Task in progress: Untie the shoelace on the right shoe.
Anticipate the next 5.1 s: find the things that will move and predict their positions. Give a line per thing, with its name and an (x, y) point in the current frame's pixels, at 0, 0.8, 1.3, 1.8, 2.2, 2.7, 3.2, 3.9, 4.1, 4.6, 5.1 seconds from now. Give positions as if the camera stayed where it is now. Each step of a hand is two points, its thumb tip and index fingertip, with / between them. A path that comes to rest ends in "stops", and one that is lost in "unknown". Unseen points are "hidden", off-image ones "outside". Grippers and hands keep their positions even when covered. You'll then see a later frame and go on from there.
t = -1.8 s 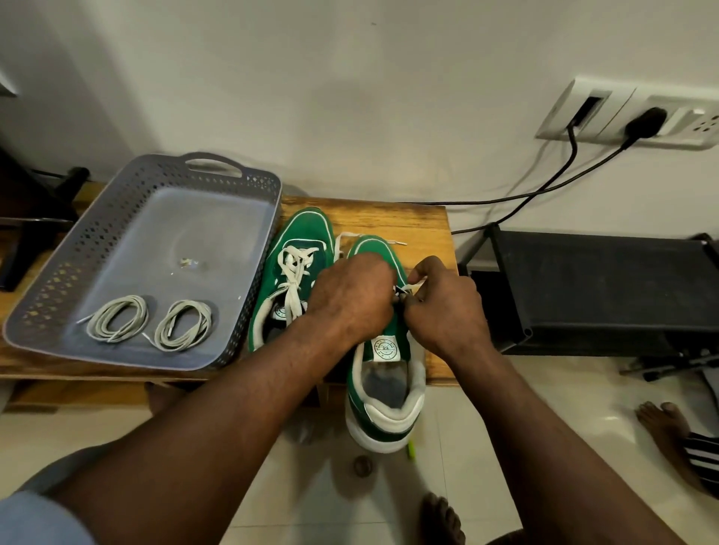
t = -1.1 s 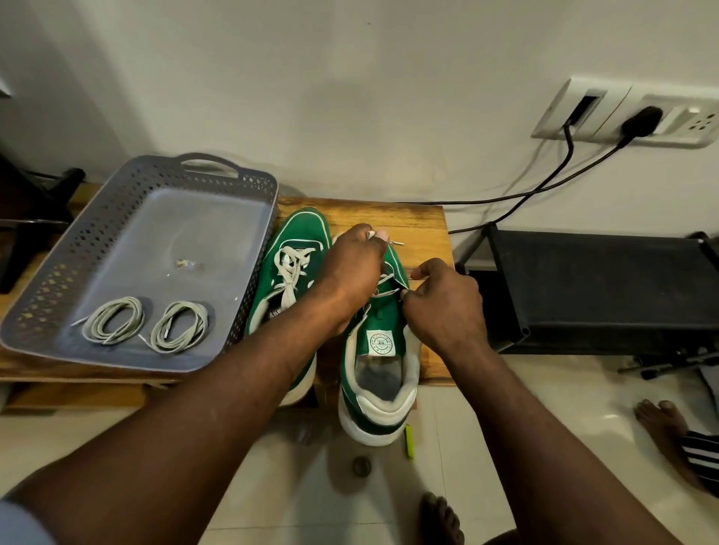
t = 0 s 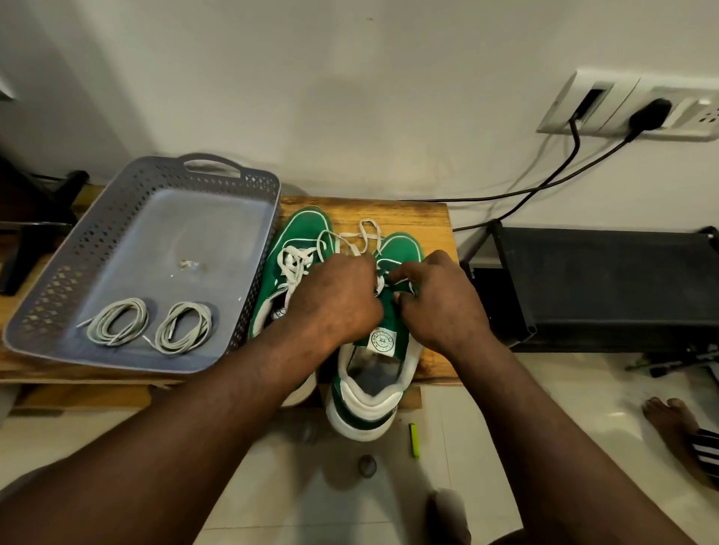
green sneaker: (380, 340) (375, 338) (373, 348) (375, 346) (371, 348) (372, 345) (374, 352) (374, 356) stops
white shoelace: (376, 267) (380, 283) (377, 279) (380, 290) (381, 312) (379, 296) (399, 306) (383, 309) (386, 313) (387, 319) (392, 324)
left hand: (372, 299)/(372, 282) (363, 284)/(361, 283) (370, 290)/(373, 281) (370, 288)/(377, 275) (364, 287)/(369, 273) (367, 289)/(380, 272) (362, 293)/(360, 287) (370, 295)/(366, 287) (371, 299)/(367, 292) (369, 299)/(362, 307) (372, 301)/(369, 302)
right hand: (396, 292)/(389, 269) (399, 283)/(399, 301) (380, 299)/(382, 306) (373, 301)/(390, 302) (400, 345)/(392, 337) (373, 301)/(385, 308) (424, 313)/(419, 317) (377, 299)/(390, 310) (389, 303)/(388, 313) (388, 305)/(393, 324) (392, 307)/(400, 318)

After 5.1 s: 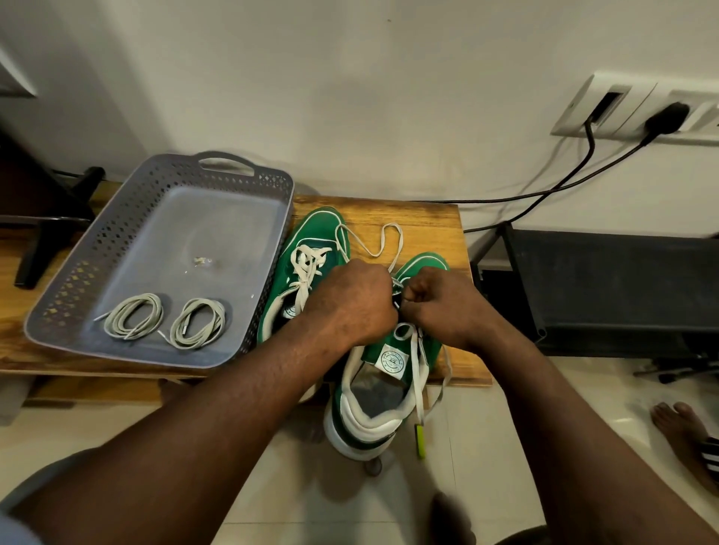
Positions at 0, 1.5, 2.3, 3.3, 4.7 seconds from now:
green sneaker: (389, 358) (393, 351) (391, 353) (407, 364) (406, 360)
white shoelace: (404, 324) (425, 308) (412, 283) (412, 295) (402, 271)
left hand: (385, 300)/(382, 302) (372, 288)/(370, 294) (393, 307)/(393, 274) (410, 293)/(400, 305) (419, 280)/(390, 273)
right hand: (405, 308)/(413, 318) (419, 295)/(435, 313) (412, 276)/(434, 257) (421, 301)/(425, 312) (420, 297)/(424, 305)

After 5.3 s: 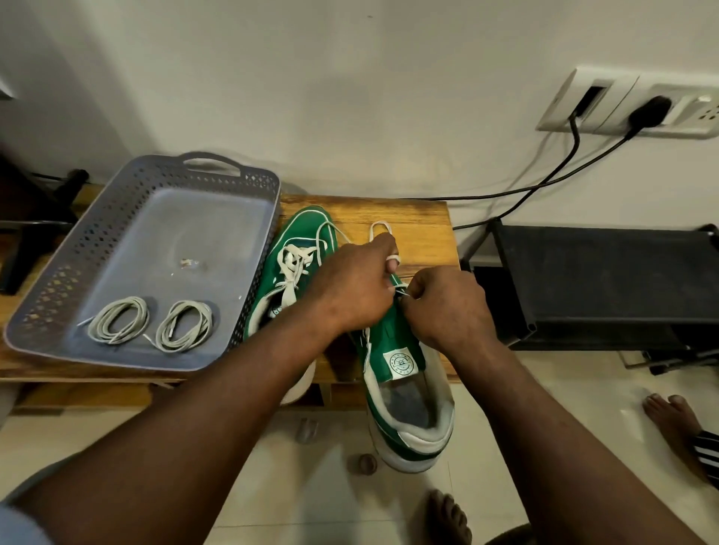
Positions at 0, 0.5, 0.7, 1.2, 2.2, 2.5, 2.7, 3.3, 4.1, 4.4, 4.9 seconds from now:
green sneaker: (399, 360) (397, 359) (396, 358) (396, 358) (391, 350) (391, 350) (391, 350) (388, 348) (385, 336) stops
white shoelace: (394, 267) (394, 287) (396, 281) (398, 282) (382, 253) (388, 274) (389, 272) (386, 293) (381, 298) (379, 300) (378, 320)
left hand: (385, 283)/(393, 265) (396, 297)/(379, 280) (402, 298)/(378, 286) (401, 296)/(384, 303) (381, 268)/(365, 233) (394, 298)/(377, 291) (388, 289)/(373, 289) (375, 289)/(372, 290) (363, 282)/(361, 285) (369, 277)/(361, 289) (359, 277)/(354, 285)
right hand: (409, 294)/(412, 301) (402, 297)/(410, 302) (405, 294)/(409, 300) (411, 293)/(411, 299) (392, 270)/(387, 270) (415, 273)/(398, 266) (417, 272)/(397, 262) (395, 282)/(406, 297) (397, 292)/(394, 301) (377, 286)/(394, 291) (394, 343)/(387, 336)

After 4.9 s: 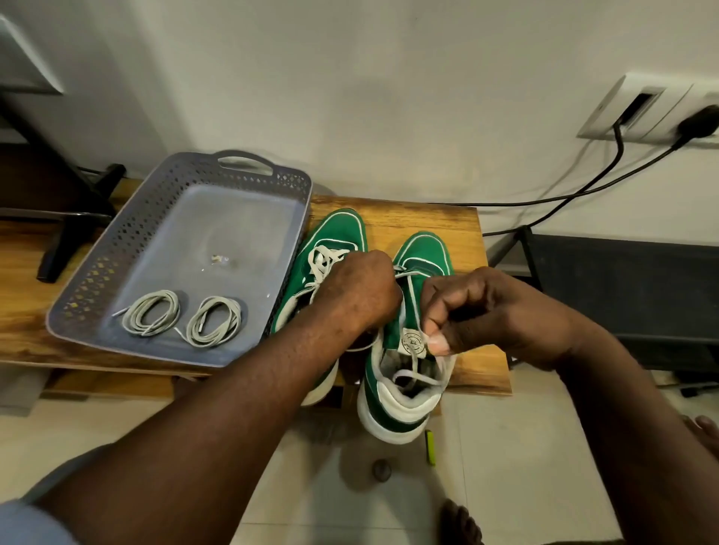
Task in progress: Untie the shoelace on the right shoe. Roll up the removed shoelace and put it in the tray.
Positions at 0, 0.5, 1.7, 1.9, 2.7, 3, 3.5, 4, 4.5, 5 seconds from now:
green sneaker: (409, 340) (416, 340) (413, 314) (415, 317) (409, 362) stops
white shoelace: (416, 326) (424, 314) (445, 279) (441, 273) (413, 386) (398, 370) (363, 337) (424, 338) (420, 372) (458, 373)
left hand: (390, 281)/(384, 289) (386, 283)/(385, 295) (384, 250)/(378, 261) (384, 240)/(378, 239) (421, 415)/(431, 402) (370, 355)/(373, 367) (335, 286)/(338, 289) (391, 323)/(421, 302) (402, 320)/(423, 312) (439, 381)/(447, 393)
right hand: (431, 350)/(426, 343) (404, 293)/(420, 300) (454, 279)/(451, 261) (458, 274)/(447, 262) (441, 382)/(443, 373) (419, 387)/(397, 406) (383, 378)/(352, 395) (436, 334)/(400, 355) (413, 339)/(382, 399) (508, 285)/(474, 281)

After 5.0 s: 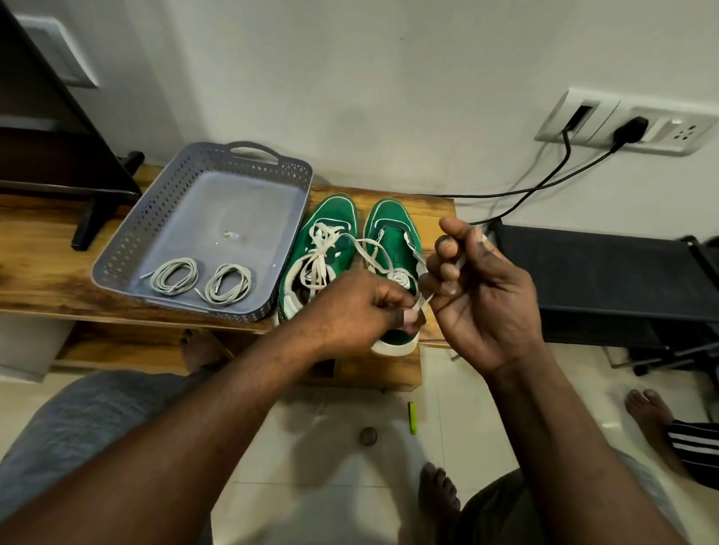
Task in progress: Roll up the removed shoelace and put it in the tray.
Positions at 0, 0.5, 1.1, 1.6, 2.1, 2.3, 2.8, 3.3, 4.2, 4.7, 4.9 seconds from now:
white shoelace: (427, 301) (436, 299) (368, 267) (413, 298) (410, 300) (402, 306) (427, 287) (437, 277) (440, 281) (379, 291) (377, 296)
left hand: (414, 312)/(419, 321) (412, 303)/(425, 320) (351, 232)/(358, 248) (378, 290)/(413, 266) (388, 268)/(401, 265) (383, 283)/(402, 266) (393, 301)/(410, 303) (413, 310)/(413, 318) (396, 292)/(411, 316) (365, 225)/(357, 242) (351, 213)/(352, 211)
right hand: (462, 235)/(437, 229) (463, 238)/(429, 245) (374, 281)/(379, 335) (413, 258)/(388, 302) (408, 257)/(384, 303) (395, 265)/(372, 306) (460, 229)/(393, 261) (474, 224)/(423, 207) (475, 232)/(419, 232) (378, 314)/(365, 331) (368, 317)/(344, 341)

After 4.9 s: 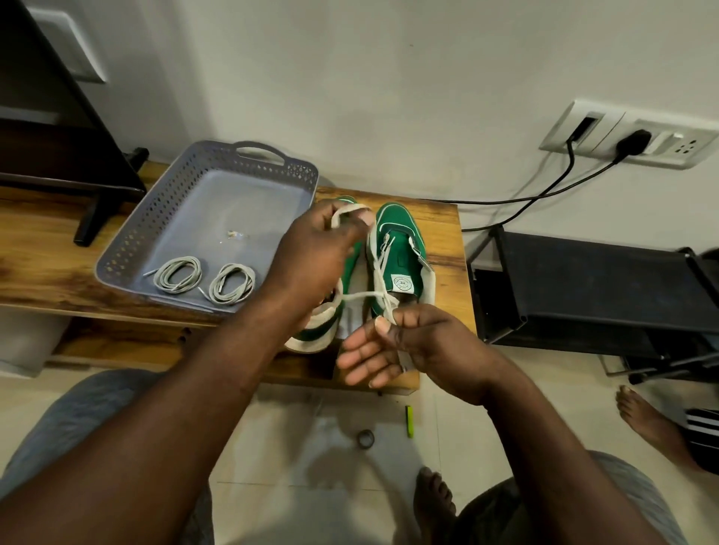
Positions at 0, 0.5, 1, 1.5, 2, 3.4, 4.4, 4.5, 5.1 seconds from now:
white shoelace: (384, 301) (407, 323) (405, 324) (399, 308) (409, 304) (411, 307) (404, 309) (401, 312) (396, 314)
left hand: (360, 218)/(361, 215) (395, 285)/(418, 276) (402, 264)/(389, 290) (390, 237)/(352, 269) (410, 276)/(392, 297) (390, 277)/(390, 282) (408, 267)/(393, 265) (404, 264)/(390, 264) (393, 274)/(389, 255)
right hand: (375, 322)/(350, 345) (393, 298)/(352, 326) (402, 280)/(349, 332) (386, 309)/(353, 331) (390, 303)/(359, 319) (395, 294)/(368, 305) (382, 305)/(355, 310) (380, 302)/(350, 312) (380, 293)/(339, 319)

